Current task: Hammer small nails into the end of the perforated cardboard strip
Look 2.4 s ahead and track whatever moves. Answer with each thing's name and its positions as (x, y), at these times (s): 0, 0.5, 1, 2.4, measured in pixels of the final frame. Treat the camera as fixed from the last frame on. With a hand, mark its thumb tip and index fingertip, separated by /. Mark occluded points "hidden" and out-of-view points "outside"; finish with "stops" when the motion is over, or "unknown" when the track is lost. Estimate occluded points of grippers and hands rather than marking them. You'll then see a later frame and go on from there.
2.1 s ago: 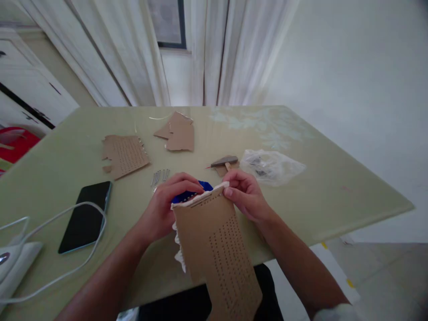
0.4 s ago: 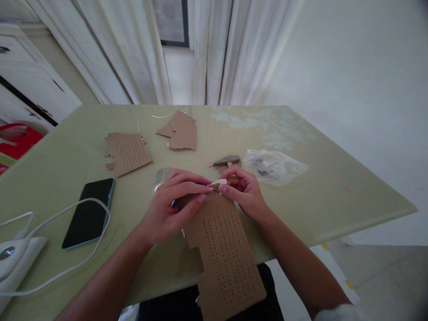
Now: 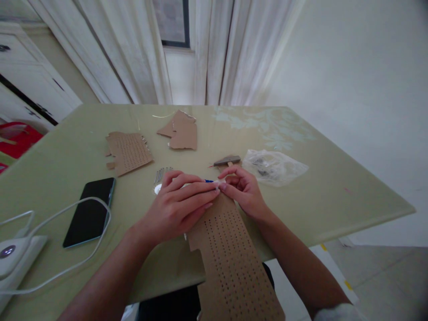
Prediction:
long perforated cardboard strip: (229, 259) (230, 259) (230, 257) (226, 243)
left hand: (206, 201)/(218, 194) (205, 200)/(222, 191) (205, 201)/(221, 193) (172, 165)/(173, 164)

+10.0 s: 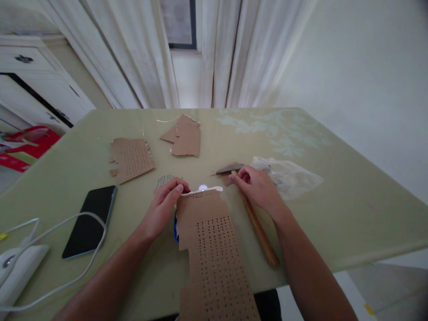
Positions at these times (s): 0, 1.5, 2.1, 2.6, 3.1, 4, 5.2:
small metal nail: hidden hidden hidden (183, 193) (191, 196) stops
left hand: (183, 185)/(187, 194) (168, 173)/(170, 178) (154, 181)/(153, 185) (180, 187)/(179, 187) (185, 193)/(186, 194) stops
right hand: (230, 177)/(239, 183) (210, 195)/(224, 199) (207, 199)/(222, 200) (207, 199)/(221, 201) (207, 199)/(221, 200) (206, 200)/(220, 201) (232, 180)/(244, 185)

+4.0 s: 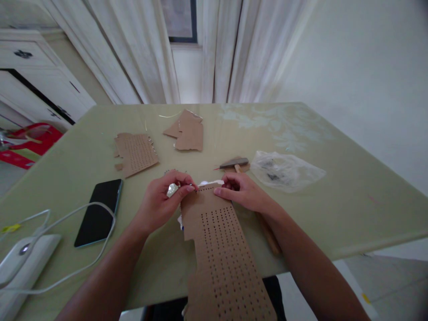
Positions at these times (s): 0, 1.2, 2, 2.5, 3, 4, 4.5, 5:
left hand: (191, 185)/(193, 187) (191, 185)/(192, 188) (191, 185)/(192, 188) (192, 186)/(194, 189) (196, 187)/(196, 188) (199, 189)/(199, 189) (202, 196)/(202, 188) (204, 203)/(204, 189)
right hand: (212, 192)/(224, 193) (236, 174)/(247, 178) (236, 179)/(244, 179) (240, 176)/(245, 182) (240, 163)/(237, 169) (223, 185)/(233, 197) (225, 184)/(233, 198) (223, 190)/(230, 200)

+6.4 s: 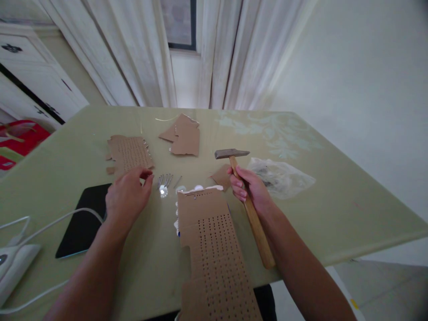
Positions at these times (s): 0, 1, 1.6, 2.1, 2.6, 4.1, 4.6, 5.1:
long perforated cardboard strip: (212, 254) (212, 254) (214, 258) (214, 259) (215, 259) (217, 260) (219, 267) (221, 256)
wooden-handled hammer: (248, 203) (248, 204) (246, 205) (246, 205) (246, 205) (245, 205) (248, 204) (257, 211)
small metal nail: hidden (157, 173) (195, 194) (196, 193) (197, 193) (197, 192) (201, 192) hidden
left hand: (155, 175)/(153, 176) (155, 176)/(156, 175) (189, 191)/(192, 192) (192, 192)/(196, 195) (194, 193)/(197, 195) (194, 192)/(195, 193) (198, 193)/(200, 194) (199, 192)/(202, 193)
right hand: (234, 167)/(229, 173) (234, 167)/(229, 172) (232, 167)/(228, 174) (232, 166)/(228, 173) (231, 166)/(228, 173) (231, 167)/(227, 175) (226, 178)/(224, 187) (222, 196)/(234, 209)

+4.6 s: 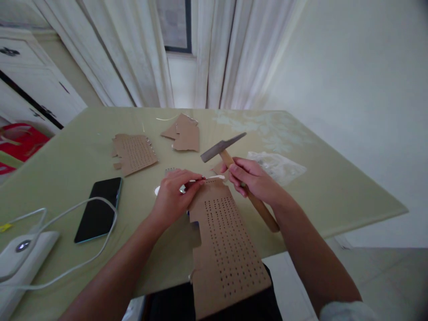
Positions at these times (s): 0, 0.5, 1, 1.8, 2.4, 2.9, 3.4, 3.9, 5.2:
long perforated cardboard strip: (224, 243) (225, 234) (226, 232) (223, 236) (217, 232) stops
wooden-handled hammer: (247, 185) (255, 188) (256, 184) (255, 182) (243, 180) (247, 188) (243, 191) stops
small metal nail: hidden hidden hidden hidden hidden (163, 175) (164, 175) (163, 174) (206, 178)
left hand: (202, 181)/(204, 182) (203, 180)/(205, 181) (204, 182)/(206, 183) (208, 188)/(203, 166) (200, 181)/(195, 162) (159, 173)/(156, 176) (163, 173)/(158, 178) (160, 176)/(158, 178) (201, 177)/(204, 178)
right hand: (227, 164)/(225, 174) (224, 178)/(235, 189) (225, 174)/(236, 186) (225, 175)/(233, 186) (235, 153)/(228, 162) (234, 157)/(228, 164) (225, 165)/(223, 169) (222, 170)/(219, 172) (222, 169)/(219, 173)

